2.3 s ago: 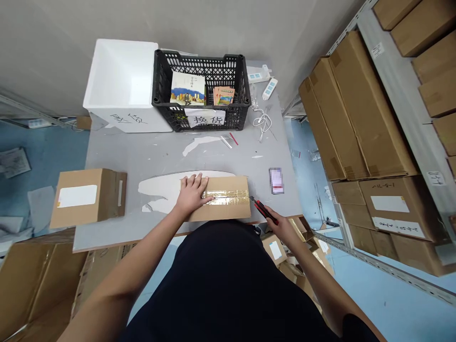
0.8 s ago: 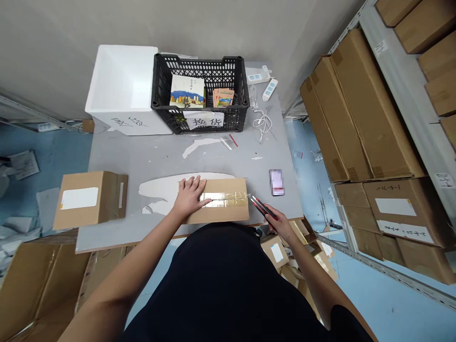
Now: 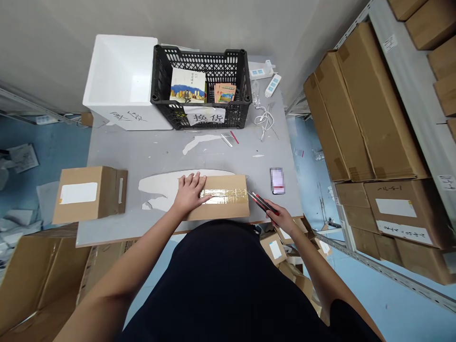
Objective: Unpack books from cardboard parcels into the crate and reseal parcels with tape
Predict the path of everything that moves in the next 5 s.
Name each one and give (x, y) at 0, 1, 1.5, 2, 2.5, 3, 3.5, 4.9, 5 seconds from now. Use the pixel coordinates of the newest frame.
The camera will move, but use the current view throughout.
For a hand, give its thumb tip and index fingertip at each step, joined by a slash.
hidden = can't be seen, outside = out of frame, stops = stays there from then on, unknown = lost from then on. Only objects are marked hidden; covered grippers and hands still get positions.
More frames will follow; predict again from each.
long taped cardboard box: (218, 198) (216, 199) (214, 200) (216, 195) (215, 191) (204, 187) stops
red and black utility knife: (262, 203) (269, 202) (240, 169) (239, 205) (248, 161) (242, 197) (249, 191) (247, 194) (247, 194)
left hand: (211, 197)/(206, 177) (207, 195)/(205, 177) (188, 219)/(183, 212) (209, 187)/(198, 169) (203, 223)/(182, 202) (167, 191)/(163, 182) (189, 191)/(178, 177) (210, 209)/(207, 185) (210, 209)/(206, 185)
right hand: (266, 212)/(264, 200) (274, 209)/(274, 197) (243, 175)/(242, 172) (239, 212)/(241, 205) (249, 164)/(249, 161) (244, 201)/(245, 196) (251, 197)/(252, 186) (251, 203)/(247, 188) (252, 203)/(247, 188)

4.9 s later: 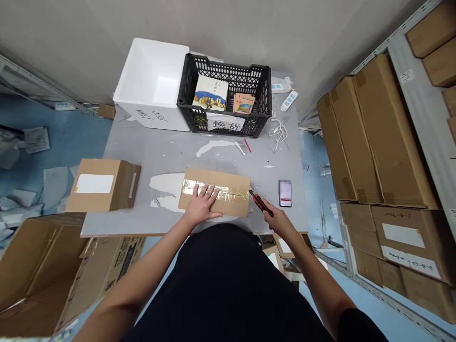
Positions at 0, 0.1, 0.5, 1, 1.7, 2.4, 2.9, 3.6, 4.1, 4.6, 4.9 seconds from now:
red and black utility knife: (261, 204) (262, 205) (262, 207) (262, 212) (264, 211) (264, 216) (265, 226) (262, 196) (257, 214) stops
left hand: (222, 215)/(221, 191) (221, 215)/(221, 191) (222, 214)/(220, 190) (221, 215)/(220, 191) (222, 216)/(219, 193) (221, 215)/(219, 194) (221, 215)/(219, 193) (208, 213)/(212, 199) (210, 212)/(215, 200) (214, 212)/(215, 198) (215, 213)/(216, 198)
right hand: (264, 214)/(260, 199) (265, 214)/(261, 199) (265, 216)/(261, 201) (266, 221)/(261, 205) (267, 219)/(264, 205) (267, 223)/(264, 208) (269, 232)/(266, 219) (261, 203)/(266, 197) (230, 194)/(226, 179) (230, 188)/(220, 175) (229, 182)/(218, 175)

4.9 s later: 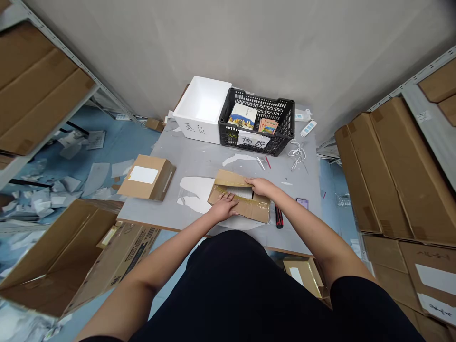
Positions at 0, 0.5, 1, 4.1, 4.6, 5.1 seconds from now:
long taped cardboard box: (240, 199) (242, 199) (241, 199) (237, 188) (237, 189) hidden
yellow book with cartoon girl: hidden hidden hidden (229, 190) (229, 189) (241, 188)
left hand: (237, 214)/(239, 202) (235, 215)/(237, 196) (228, 222)/(234, 218) (222, 206)/(225, 209) (219, 204)/(224, 203) unknown
right hand: (253, 188)/(244, 181) (256, 183)/(251, 180) (254, 173)/(255, 164) (238, 179)/(236, 182) (236, 182)/(236, 187) (250, 191)/(250, 189)

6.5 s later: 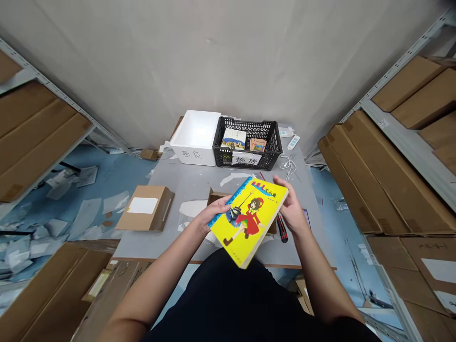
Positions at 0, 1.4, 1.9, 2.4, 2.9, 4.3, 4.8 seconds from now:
yellow book with cartoon girl: (247, 220) (250, 202) (252, 203) (254, 206) (254, 214) (248, 208) (252, 214)
left hand: (233, 204)/(243, 199) (231, 201)/(228, 189) (232, 200)/(229, 188) (237, 203)/(232, 189) (247, 211)/(247, 198) (231, 205)/(229, 193) (240, 209)/(235, 195)
right hand: (273, 202)/(277, 188) (271, 197)/(259, 194) (274, 197)/(254, 196) (268, 200)/(251, 199) unknown

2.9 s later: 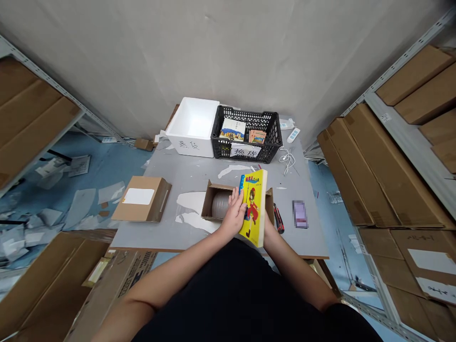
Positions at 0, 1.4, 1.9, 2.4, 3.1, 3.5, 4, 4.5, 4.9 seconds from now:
yellow book with cartoon girl: (252, 207) (247, 201) (250, 207) (242, 204) (235, 196) (235, 191) (235, 147) (230, 129) (231, 129)
left hand: (247, 203)/(246, 190) (230, 197)/(228, 185) (240, 202)/(234, 187) (238, 197)/(240, 188) (220, 188)/(221, 184) (221, 181)/(222, 178) (223, 137)/(224, 136) (216, 119)/(217, 116) (205, 178)/(198, 174)

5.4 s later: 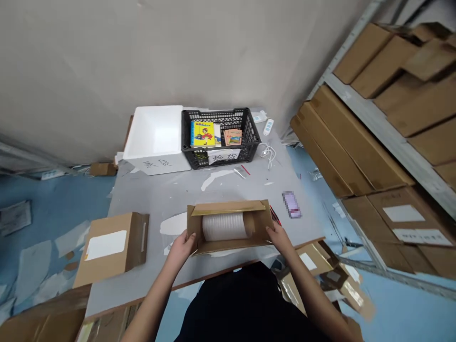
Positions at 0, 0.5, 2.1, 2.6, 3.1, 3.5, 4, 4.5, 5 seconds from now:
long taped cardboard box: (229, 227) (233, 236) outside (371, 341) (371, 341) (371, 341) hidden hidden hidden
white foam wrap sheet: (224, 227) (259, 255) outside hidden hidden hidden hidden hidden hidden
left hand: (197, 232)/(197, 233) (224, 249)/(218, 237) unknown
right hand: (265, 229)/(262, 222) (304, 280)/(299, 271) outside outside outside outside (249, 283)/(246, 268) (176, 244)/(176, 239) (113, 222)/(117, 213)

